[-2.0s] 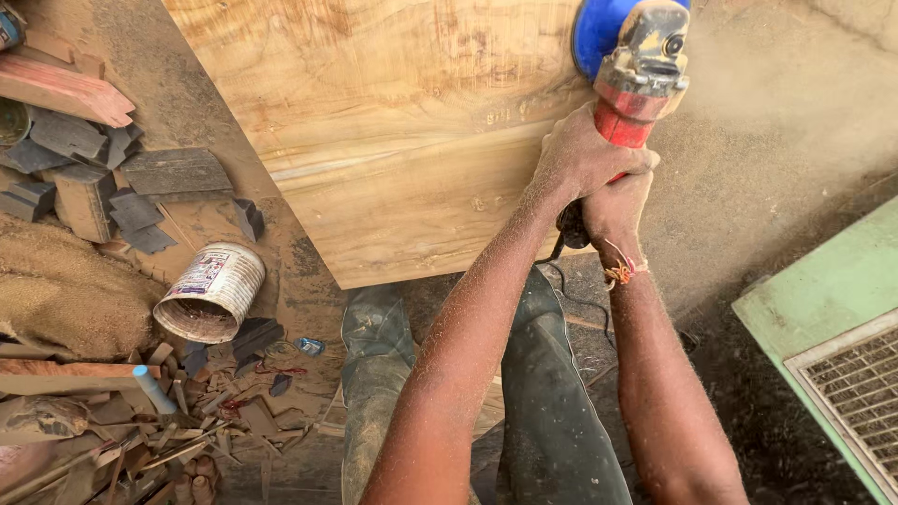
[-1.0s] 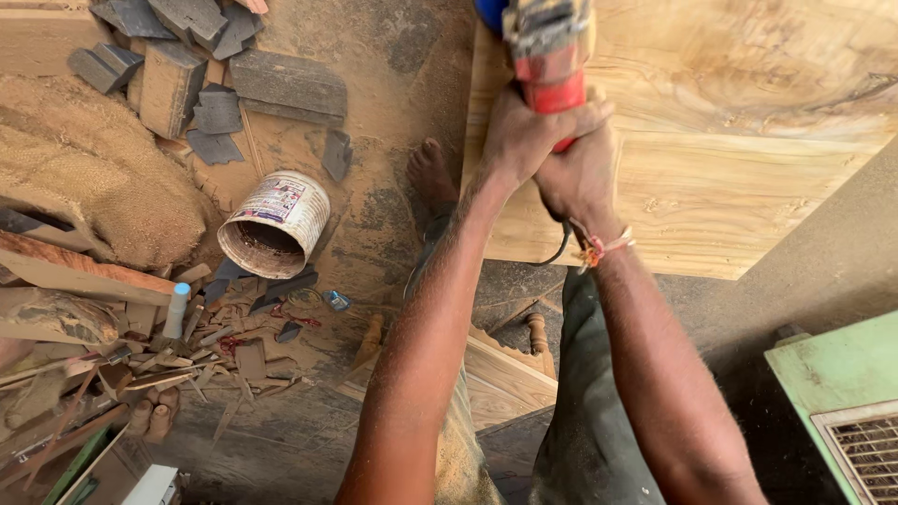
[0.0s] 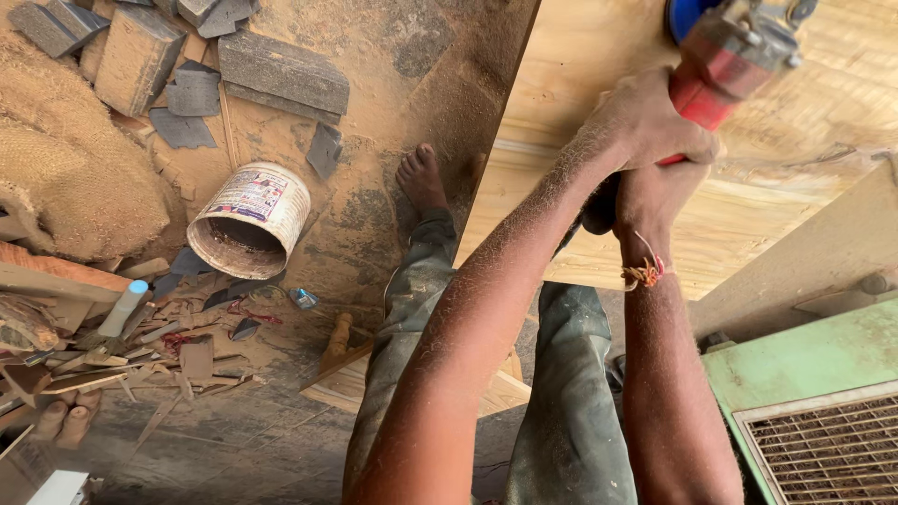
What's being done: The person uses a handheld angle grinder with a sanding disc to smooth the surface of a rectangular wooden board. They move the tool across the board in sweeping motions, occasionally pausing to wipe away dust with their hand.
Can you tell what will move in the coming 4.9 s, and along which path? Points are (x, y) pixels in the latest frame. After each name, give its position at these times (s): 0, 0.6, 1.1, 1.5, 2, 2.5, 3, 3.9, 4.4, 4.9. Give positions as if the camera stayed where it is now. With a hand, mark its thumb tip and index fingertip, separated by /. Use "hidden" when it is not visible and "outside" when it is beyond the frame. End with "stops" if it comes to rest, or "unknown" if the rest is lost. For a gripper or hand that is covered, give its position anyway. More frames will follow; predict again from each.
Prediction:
red angle grinder with blue sanding disc: (730, 59) (719, 54) (645, 70) (818, 128) (564, 98) (746, 124) (555, 121) (805, 171) (673, 158) (803, 193)
left hand: (704, 152)/(687, 98) (709, 136)/(676, 78) (691, 144)/(668, 120) (786, 213)/(768, 166) (615, 154)/(591, 122) (749, 207)/(718, 165) (610, 186)/(591, 162) (766, 244)/(752, 191) (712, 224)/(691, 205) (796, 268)/(769, 225)
right hand: (631, 121)/(648, 123) (625, 114)/(636, 121) (598, 148)/(634, 127) (717, 185)/(743, 174) (564, 173)/(588, 143) (673, 188)/(690, 189) (554, 199)/(583, 168) (709, 212)/(720, 207) (639, 228)/(670, 207) (730, 234)/(747, 236)

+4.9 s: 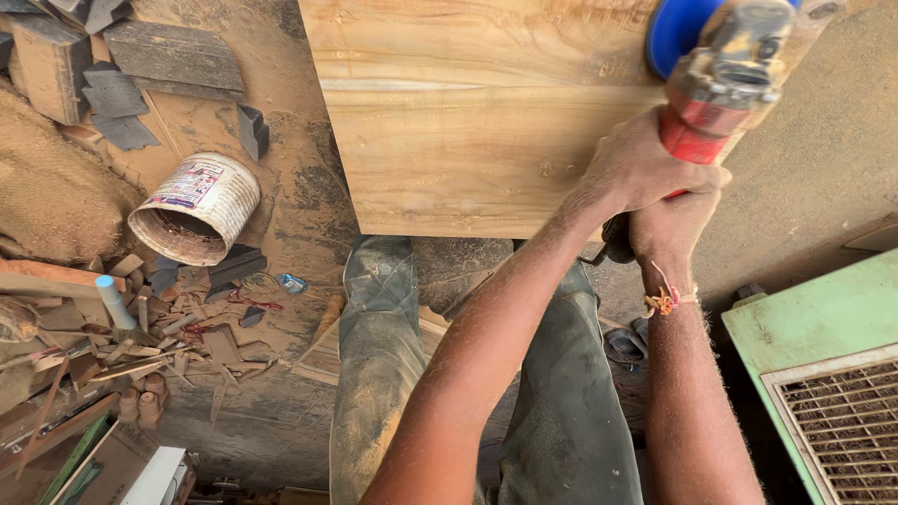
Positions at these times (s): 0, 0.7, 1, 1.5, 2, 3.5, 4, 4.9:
red angle grinder with blue sanding disc: (718, 87) (513, 99) (640, 109) (739, 131) (513, 113) (717, 101) (562, 91) (754, 64)
left hand: (719, 186)/(697, 138) (565, 167)/(555, 147) (678, 192)/(656, 171) (715, 216)/(698, 165) (575, 184)/(562, 164) (749, 190)/(716, 157) (590, 183)/(574, 136) (700, 160)/(690, 104)
right hand: (632, 154)/(660, 155) (508, 180)/(542, 157) (592, 190)/(626, 169) (651, 185)/(657, 186) (507, 195)/(543, 164) (661, 178)/(692, 163) (500, 189)/(531, 153) (632, 127)/(641, 131)

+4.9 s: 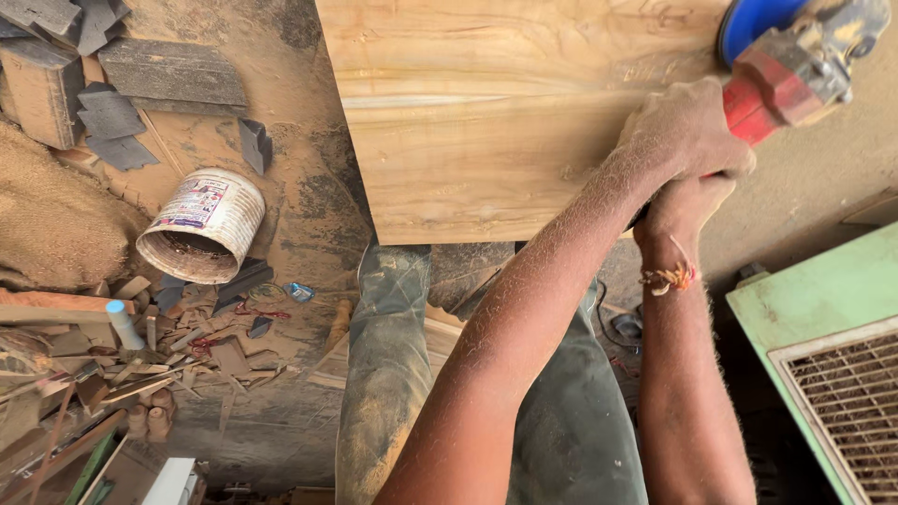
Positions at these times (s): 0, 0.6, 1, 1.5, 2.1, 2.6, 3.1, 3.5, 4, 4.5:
red angle grinder with blue sanding disc: (786, 76) (666, 35) (846, 54) (584, 84) (825, 92) (574, 100) (843, 81) (676, 104) (729, 88) (475, 78)
left hand: (732, 170)/(717, 113) (719, 120)/(699, 103) (858, 154)/(816, 113) (683, 153)/(646, 128) (843, 181)/(794, 146) (640, 163)/(618, 145) (852, 169)/(818, 134) (691, 190)/(660, 168) (744, 183)/(715, 154) (572, 163)/(551, 121)
right hand: (662, 138)/(669, 141) (627, 129)/(667, 96) (763, 126)/(791, 119) (588, 178)/(619, 129) (746, 157)/(766, 158) (580, 188)/(614, 143) (757, 149)/(795, 135) (631, 188)/(648, 169) (671, 165)/(696, 151) (488, 177)/(515, 132)

